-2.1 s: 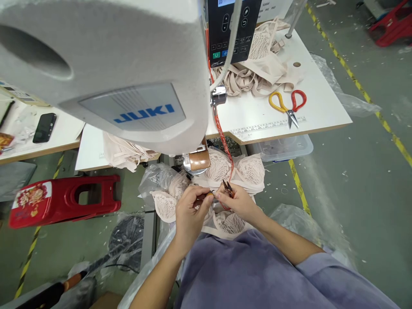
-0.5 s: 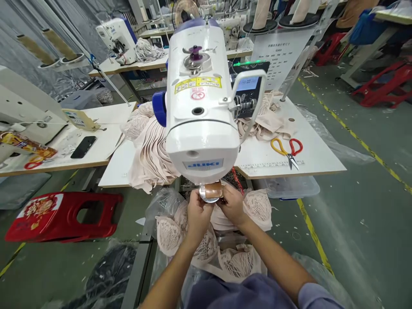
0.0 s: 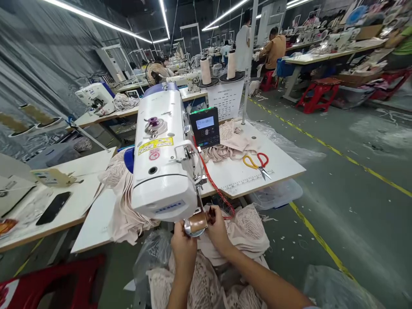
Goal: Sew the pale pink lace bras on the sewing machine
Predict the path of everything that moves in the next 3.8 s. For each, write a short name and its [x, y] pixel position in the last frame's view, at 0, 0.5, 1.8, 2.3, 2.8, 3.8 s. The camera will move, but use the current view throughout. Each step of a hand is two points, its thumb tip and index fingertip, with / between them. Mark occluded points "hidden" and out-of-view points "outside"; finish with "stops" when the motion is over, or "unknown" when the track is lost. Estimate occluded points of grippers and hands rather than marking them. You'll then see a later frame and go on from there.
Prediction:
pale pink lace bra: [216, 294] [216, 294] [216, 294] [216, 294] [221, 265] [208, 249]
left hand: [196, 226]/[190, 225] [198, 221]/[194, 214] unknown
right hand: [200, 221]/[207, 218] [269, 226]/[269, 226] [211, 141]/[215, 131] [208, 132]/[213, 124] [209, 242]/[222, 246] [219, 250]/[203, 241]

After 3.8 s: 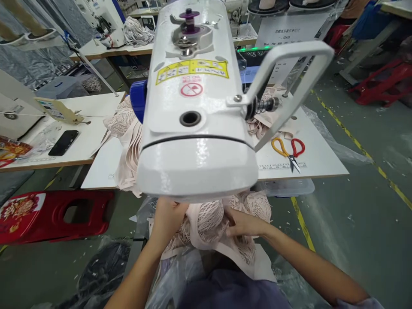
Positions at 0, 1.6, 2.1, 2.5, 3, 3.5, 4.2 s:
pale pink lace bra: [216, 227] [217, 221] [219, 222] [219, 222] [219, 214] [236, 216] [219, 222]
right hand: [229, 234]/[209, 215] [218, 200]/[220, 204] [214, 193]/[226, 198] [220, 192]/[221, 180] [240, 202]/[237, 201] [271, 202]/[263, 203] [210, 195]/[231, 202]

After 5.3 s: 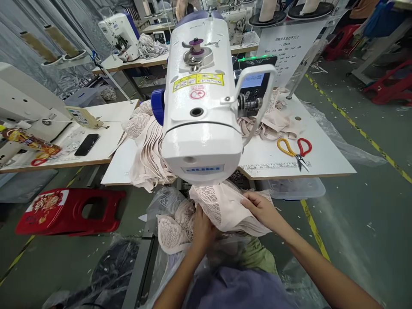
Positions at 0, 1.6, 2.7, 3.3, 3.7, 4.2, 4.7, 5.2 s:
pale pink lace bra: [227, 209] [231, 212] [233, 215] [227, 211] [227, 211] hidden hidden hidden
pale pink lace bra: [175, 228] [175, 228] hidden [203, 262] [257, 265] [230, 218] stops
right hand: [240, 198]/[243, 206] [242, 204]/[240, 204] [211, 231]/[209, 217] [203, 294]/[188, 267] [283, 303]/[270, 281] [221, 194]/[234, 204] [217, 186]/[224, 193] [234, 226]/[233, 231]

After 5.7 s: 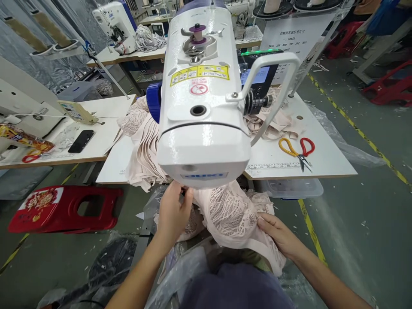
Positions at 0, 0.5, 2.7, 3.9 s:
pale pink lace bra: [237, 221] [240, 243] [241, 208] [223, 212]
left hand: [192, 192]/[194, 194] [237, 238]/[219, 244] [245, 250]/[247, 228] [192, 187]/[191, 188]
right hand: [256, 218]/[247, 229] [239, 240]/[236, 247] [266, 223]/[259, 220] [222, 189]/[235, 196]

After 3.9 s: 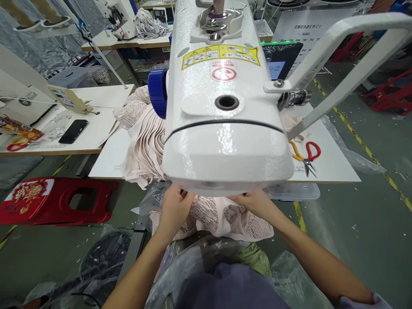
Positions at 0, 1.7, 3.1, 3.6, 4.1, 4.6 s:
pale pink lace bra: [224, 216] [235, 221] hidden hidden hidden hidden
pale pink lace bra: hidden [166, 228] [230, 223] [228, 223] [233, 226] [234, 213]
left hand: [192, 188]/[190, 188] [162, 228]/[152, 246] [202, 192]/[192, 206] [200, 195]/[187, 207] [199, 191]/[184, 204] [276, 299]/[286, 258]
right hand: [225, 192]/[237, 199] [206, 233]/[202, 222] [221, 190]/[234, 202] [227, 216]/[218, 203] [247, 227]/[245, 238] [258, 267]/[273, 285]

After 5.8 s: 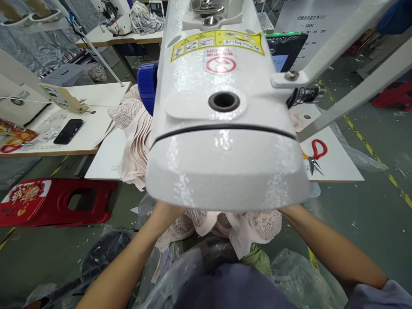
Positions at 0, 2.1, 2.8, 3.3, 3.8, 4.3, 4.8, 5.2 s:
pale pink lace bra: [225, 225] [226, 225] [225, 218] [226, 222] [246, 213] stops
pale pink lace bra: [164, 255] [164, 255] [164, 255] [164, 255] [160, 234] [159, 255] hidden hidden
left hand: [192, 187]/[188, 189] [200, 195]/[199, 198] [216, 238]/[197, 203] [174, 226]/[187, 204] [161, 222]/[158, 224] [171, 252]/[164, 273] [214, 243]/[206, 254] [244, 244]/[227, 262]
right hand: [222, 193]/[225, 188] [218, 191]/[230, 200] [243, 203]/[258, 213] [265, 212]/[268, 223] [262, 211]/[262, 198] [209, 251]/[205, 217] outside [246, 258]/[239, 239]

